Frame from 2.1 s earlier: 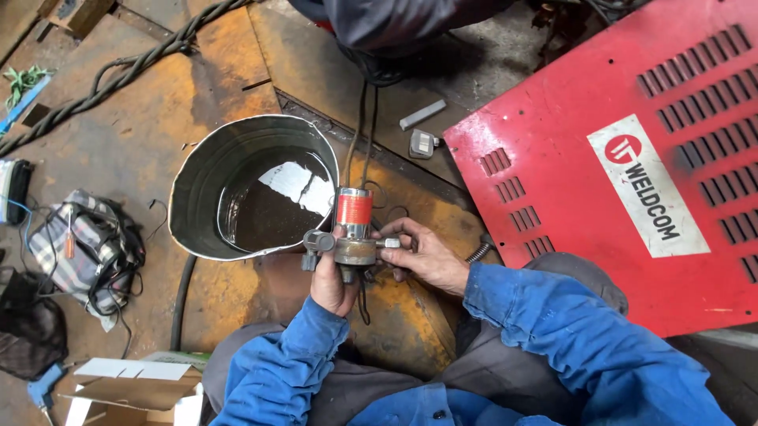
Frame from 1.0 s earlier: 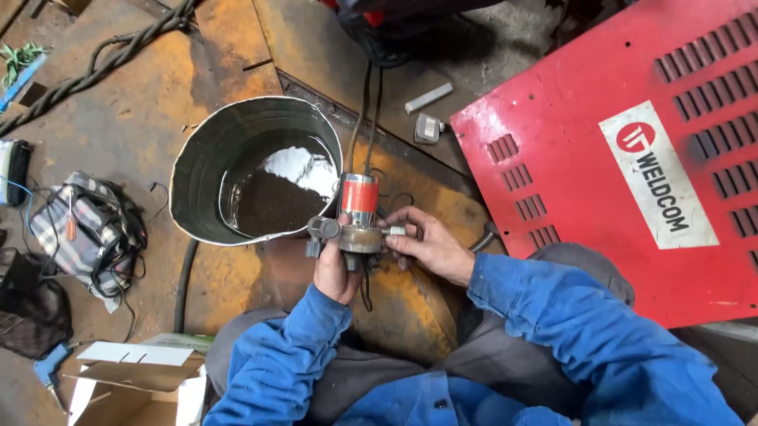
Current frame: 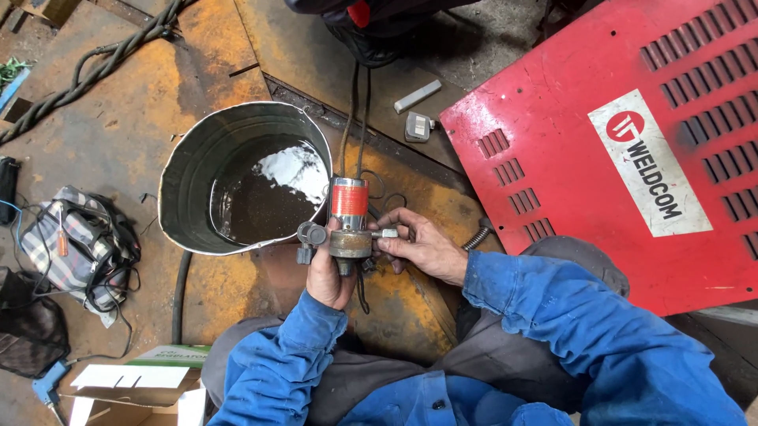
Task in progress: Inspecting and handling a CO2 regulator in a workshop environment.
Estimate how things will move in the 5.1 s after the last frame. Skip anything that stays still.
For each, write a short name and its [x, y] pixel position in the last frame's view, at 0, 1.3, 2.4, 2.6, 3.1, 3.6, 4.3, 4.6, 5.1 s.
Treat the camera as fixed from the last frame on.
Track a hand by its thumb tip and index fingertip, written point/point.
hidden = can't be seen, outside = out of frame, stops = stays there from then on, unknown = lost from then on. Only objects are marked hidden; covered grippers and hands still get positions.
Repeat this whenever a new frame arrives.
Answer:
right hand: [381, 242]/[375, 229] [382, 241]/[377, 229] [385, 225]/[377, 236] [382, 232]/[378, 233] [385, 229]/[381, 243] [385, 226]/[383, 243] [383, 244]/[381, 230] stops

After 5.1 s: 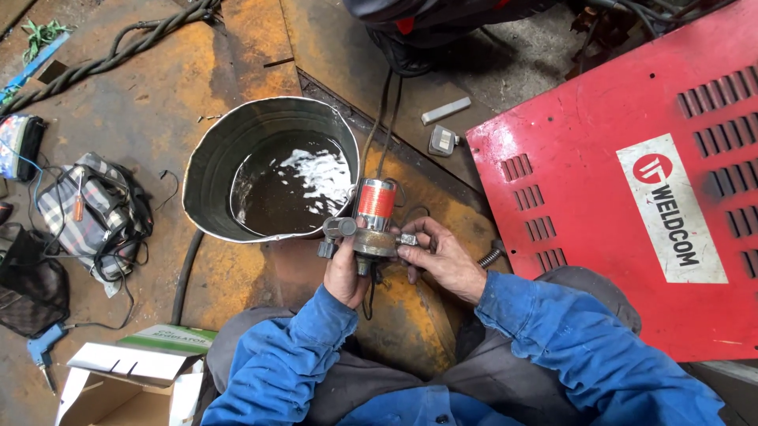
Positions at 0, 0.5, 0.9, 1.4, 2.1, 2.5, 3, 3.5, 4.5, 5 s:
CO2 regulator with red label: [373, 228] [371, 226] [368, 224] [374, 227] [381, 226] stops
right hand: [402, 250]/[402, 237] [408, 238]/[401, 240] [409, 234]/[400, 247] [399, 248]/[396, 243] [400, 251]/[398, 245] [400, 251]/[398, 246] [402, 254]/[399, 244] [405, 251]/[400, 242] stops

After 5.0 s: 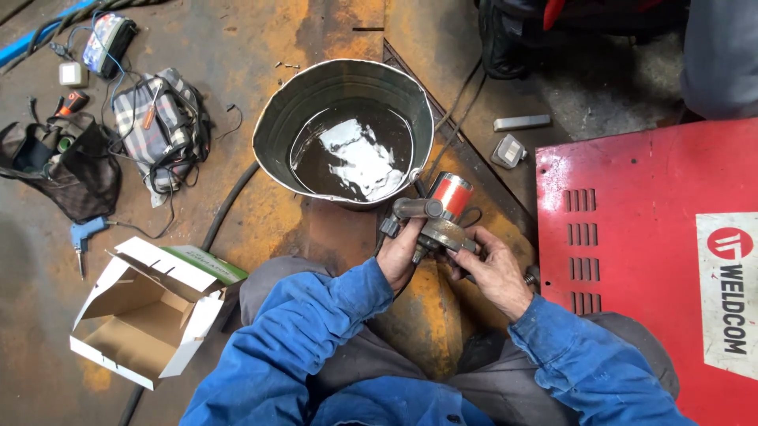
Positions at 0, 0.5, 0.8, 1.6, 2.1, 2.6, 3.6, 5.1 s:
CO2 regulator with red label: [439, 220] [447, 222] [451, 220] [478, 219] [472, 235] [469, 234] [471, 225] [449, 191]
left hand: [420, 210]/[438, 213] [429, 213]/[446, 214] [434, 212]/[453, 218] [476, 242]/[468, 182] [478, 270]/[472, 192] [473, 270]/[463, 191] [456, 229]/[452, 209] [421, 190]/[421, 181]
right hand: [452, 251]/[451, 243] [459, 251]/[459, 239] [462, 250]/[465, 235] [468, 246]/[471, 220] [458, 254]/[470, 231] [464, 244]/[472, 225] [463, 248]/[470, 237] [465, 234]/[467, 226]

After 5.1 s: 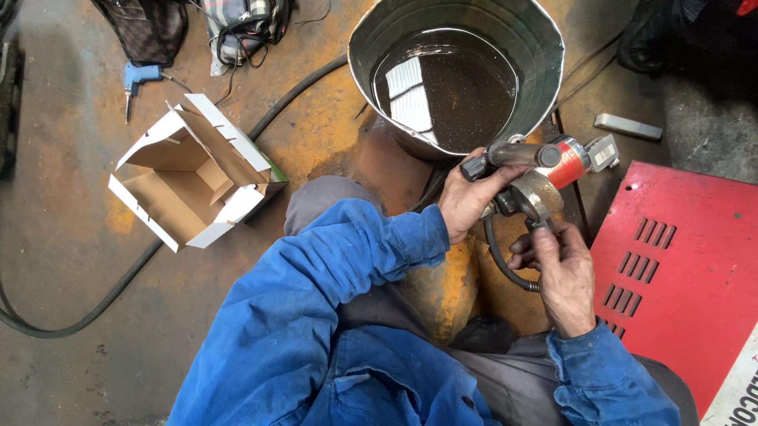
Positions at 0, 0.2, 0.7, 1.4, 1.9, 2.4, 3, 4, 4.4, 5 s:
CO2 regulator with red label: [540, 181] [540, 179] [541, 184] [539, 185] [534, 186] [534, 187] [531, 186] [527, 188] [523, 189] [520, 187]
right hand: [536, 231]/[537, 224] [529, 234]/[540, 220] [527, 234]/[533, 225] [526, 236]/[541, 220] [526, 237]/[533, 225] [524, 240]/[544, 220] [521, 239]/[539, 220] stops

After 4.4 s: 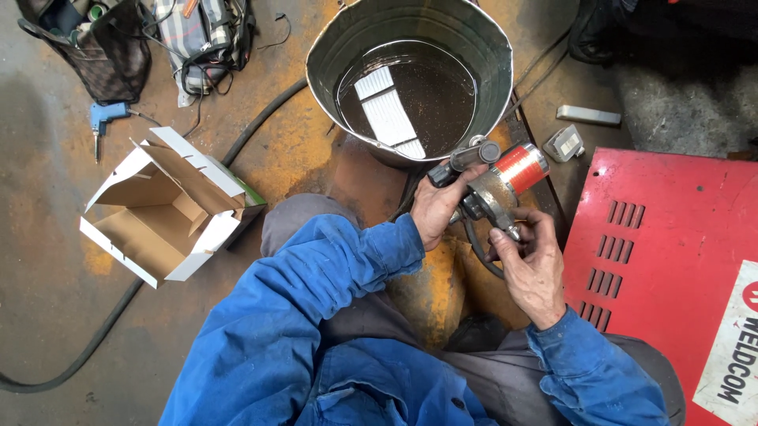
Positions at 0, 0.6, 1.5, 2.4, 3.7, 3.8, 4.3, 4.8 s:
left hand: [477, 170]/[482, 163] [470, 169]/[479, 163] [469, 169]/[479, 164] [473, 171]/[480, 165] [470, 171]/[474, 166] [468, 170]/[474, 164] [461, 171]/[469, 163] [461, 171]/[469, 163]
right hand: [497, 233]/[513, 212] [498, 229]/[504, 217] stops

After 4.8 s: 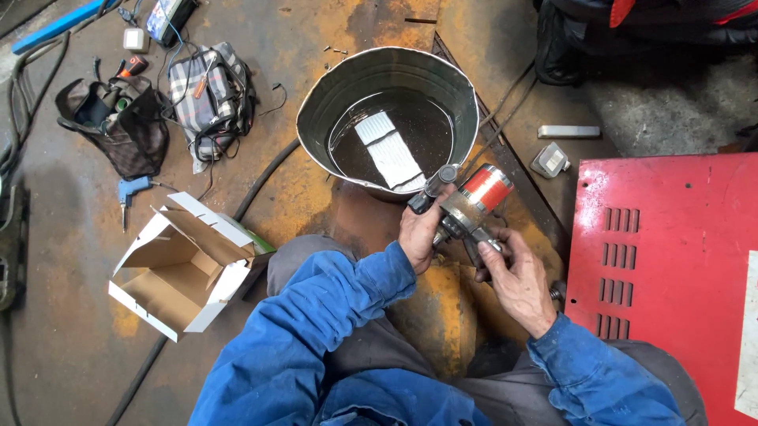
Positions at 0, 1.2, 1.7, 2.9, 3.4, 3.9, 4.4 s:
left hand: [443, 195]/[451, 187] [452, 192]/[458, 189] [453, 194]/[460, 191] [446, 193]/[454, 188] [448, 193]/[455, 188] [447, 192]/[455, 187] [460, 203]/[462, 196]
right hand: [483, 248]/[489, 234] [490, 241]/[482, 249] [484, 246]/[483, 249] [485, 246]/[492, 238] [492, 239]/[487, 245] [494, 238]/[485, 249] [475, 249]/[493, 236]

